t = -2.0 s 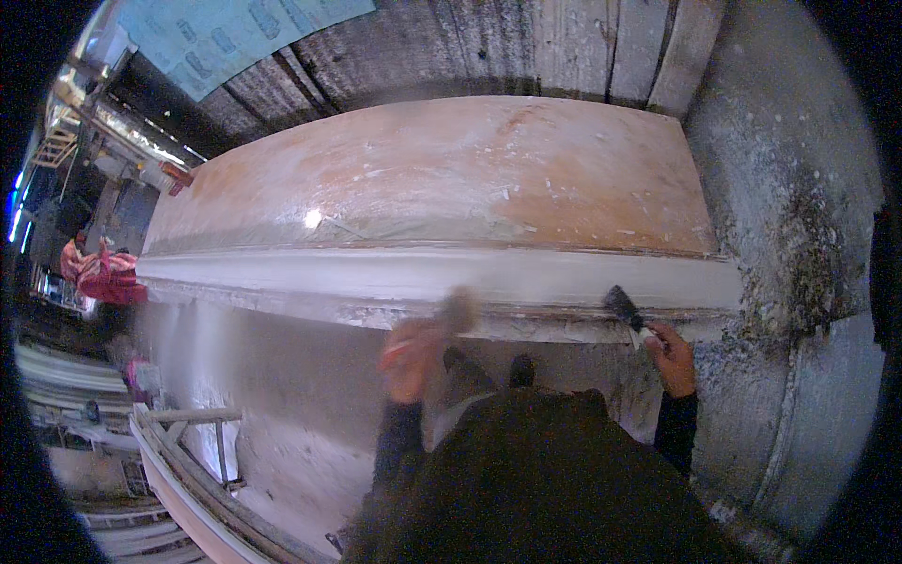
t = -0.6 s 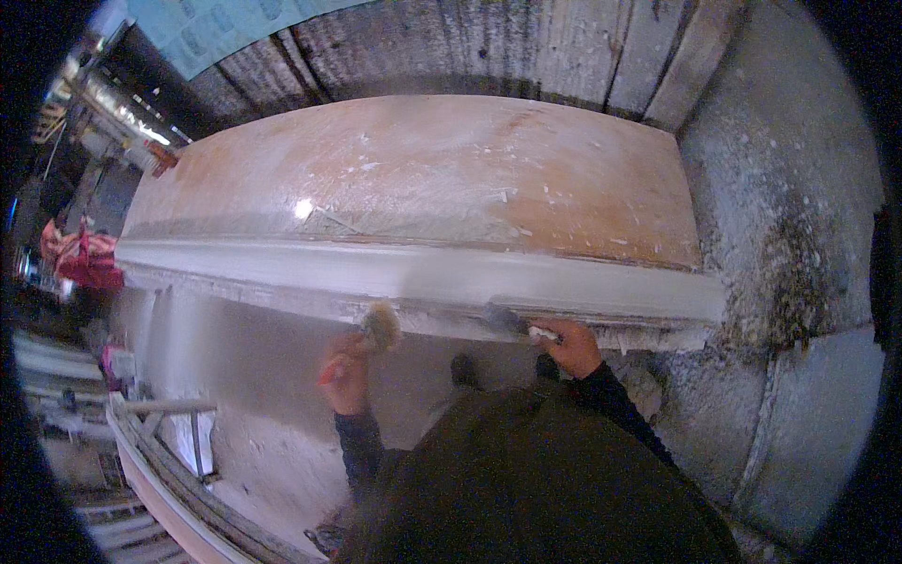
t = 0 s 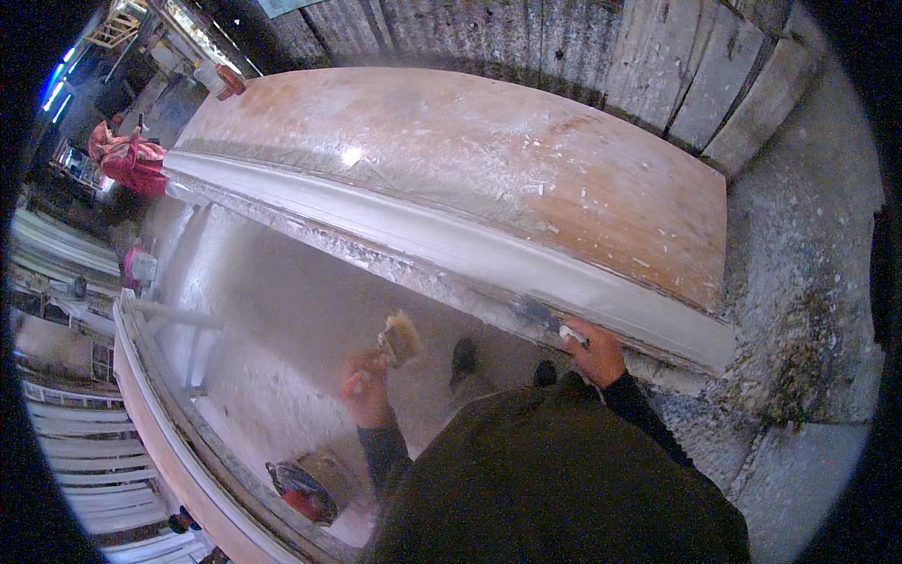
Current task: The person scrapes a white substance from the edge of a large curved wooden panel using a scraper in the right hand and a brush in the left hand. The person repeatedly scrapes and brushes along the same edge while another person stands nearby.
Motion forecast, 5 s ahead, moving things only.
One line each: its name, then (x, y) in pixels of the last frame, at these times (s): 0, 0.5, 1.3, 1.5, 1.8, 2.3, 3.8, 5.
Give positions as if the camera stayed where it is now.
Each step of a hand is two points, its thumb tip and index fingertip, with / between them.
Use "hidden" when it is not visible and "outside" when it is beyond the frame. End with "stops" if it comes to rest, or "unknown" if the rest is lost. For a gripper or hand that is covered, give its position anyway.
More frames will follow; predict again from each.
paintbrush with orange handle: (388, 352) (391, 339) (399, 345) (400, 343) (403, 339) (406, 336) (428, 341) (427, 333)
metal scraper with white handle: (550, 320) (560, 328) (556, 325) (568, 325) (566, 319) (556, 319) (560, 326) (531, 315)
left hand: (374, 372)/(366, 354) (381, 349)/(380, 347) (392, 354)/(387, 357) (393, 353)/(390, 356) (395, 346)/(392, 344) (398, 345)/(395, 340) (425, 355)/(423, 346) (419, 346)/(420, 345)
right hand: (566, 341)/(569, 325) (575, 350)/(580, 334) (572, 349)/(576, 333) (584, 347)/(587, 330) (582, 341)/(583, 323) (574, 342)/(578, 325) (576, 343)/(581, 328) (544, 330)/(546, 311)

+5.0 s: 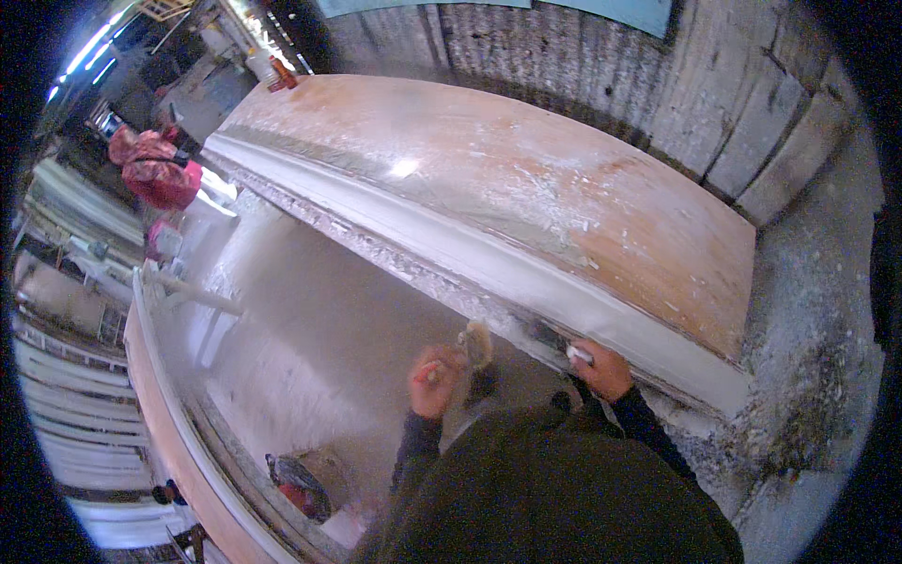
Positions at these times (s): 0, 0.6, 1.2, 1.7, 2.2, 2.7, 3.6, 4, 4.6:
paintbrush with orange handle: (464, 352) (543, 338) (510, 287) (558, 275) (698, 393) (510, 310) (523, 360) (527, 368) (492, 380)
metal scraper with white handle: (562, 345) (668, 388) (669, 400) (687, 411) (713, 429) (729, 389) (740, 377) (737, 366) (724, 348)
left hand: (455, 365)/(456, 363) (532, 339)/(526, 328) (534, 312)/(530, 305) (553, 285)/(559, 275) (679, 404)/(686, 398) (508, 327)/(507, 319) (517, 370)/(514, 372) (521, 383)/(519, 383) (488, 391)/(486, 383)
right hand: (573, 361)/(577, 343) (672, 413)/(680, 403) (670, 428)/(679, 418) (684, 436)/(693, 428) (702, 451)/(711, 444) (728, 412)/(733, 407) (749, 399)/(753, 385) (748, 381)/(748, 366) (739, 356)/(736, 352)

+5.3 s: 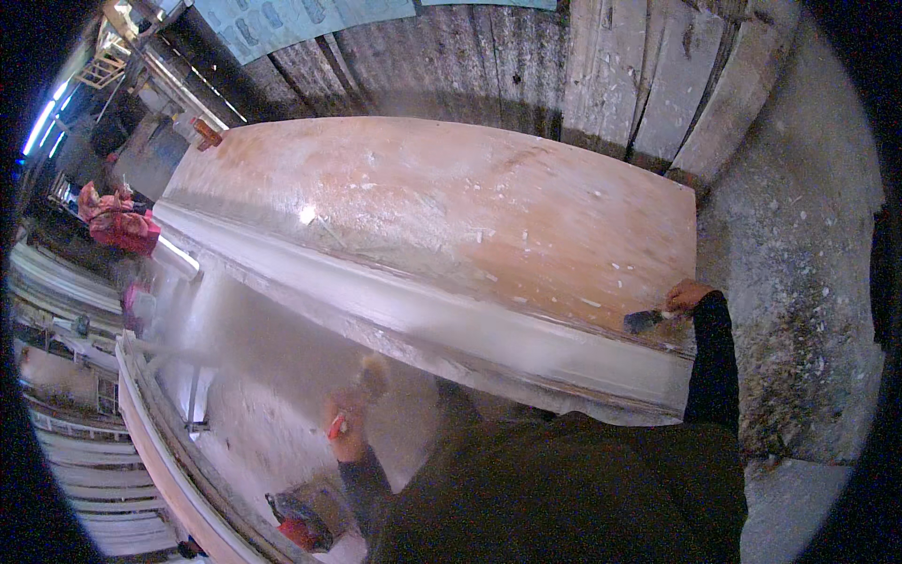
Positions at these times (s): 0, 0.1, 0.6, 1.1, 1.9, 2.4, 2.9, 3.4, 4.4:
paintbrush with orange handle: (362, 391) (356, 379) (332, 309) (342, 312) (333, 309) (337, 317) (345, 307) (393, 302) (358, 327)
metal scraper with white handle: (653, 319) (654, 319) (565, 307) (533, 298) (530, 294) (528, 291) (548, 299) (570, 312) (477, 294)
left hand: (354, 403)/(352, 397) (343, 391)/(343, 385) (307, 318)/(312, 309) (301, 317)/(310, 308) (326, 316)/(323, 307) (329, 332)/(324, 325) (323, 320)/(319, 315) (373, 313)/(369, 309) (343, 341)/(347, 336)
right hand: (669, 309)/(669, 309) (671, 310)/(671, 311) (589, 302)/(596, 304) (544, 298)/(560, 295) (457, 287)/(471, 285) (535, 292)/(551, 286) (563, 300)/(576, 292) (584, 314)/(591, 309) (485, 299)/(489, 294)

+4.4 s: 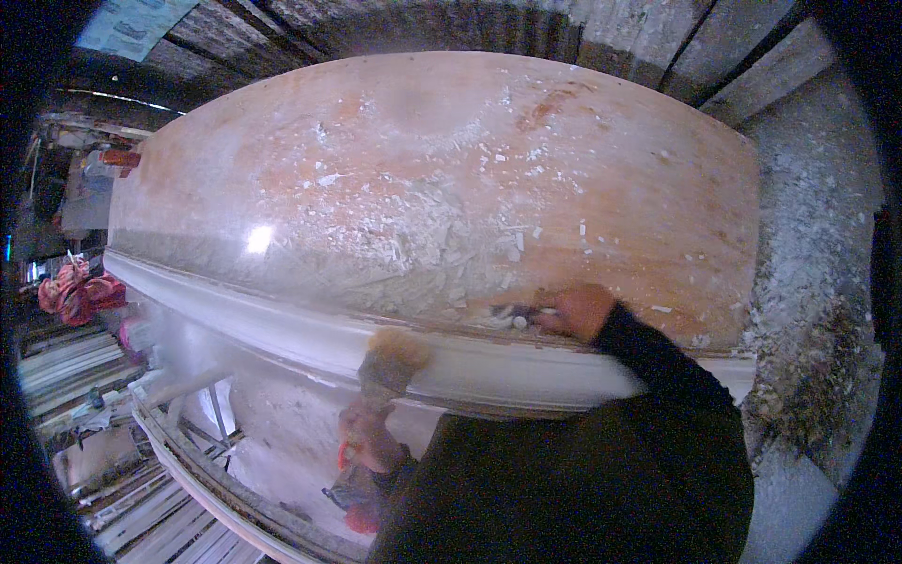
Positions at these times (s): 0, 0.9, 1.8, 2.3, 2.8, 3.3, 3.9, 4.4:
paintbrush with orange handle: (381, 382) (363, 389) (365, 383) (360, 391) (371, 383) (366, 380) (347, 376) (449, 314)
metal scraper with white handle: (524, 312) (512, 300) (548, 323) (520, 285) (508, 283) (437, 285) (420, 249) (663, 335)
left hand: (370, 408)/(371, 398) (349, 419)/(346, 411) (356, 409)/(345, 404) (353, 423)/(353, 416) (359, 416)/(360, 408) (352, 404)/(353, 395) (335, 405)/(337, 396) (438, 332)/(446, 314)
right hand: (539, 323)/(538, 307) (544, 299)/(552, 285) (569, 327)/(574, 310) (542, 290)/(549, 275) (525, 298)/(534, 281) (466, 299)/(480, 288) (444, 261)/(471, 251) (668, 352)/(665, 368)

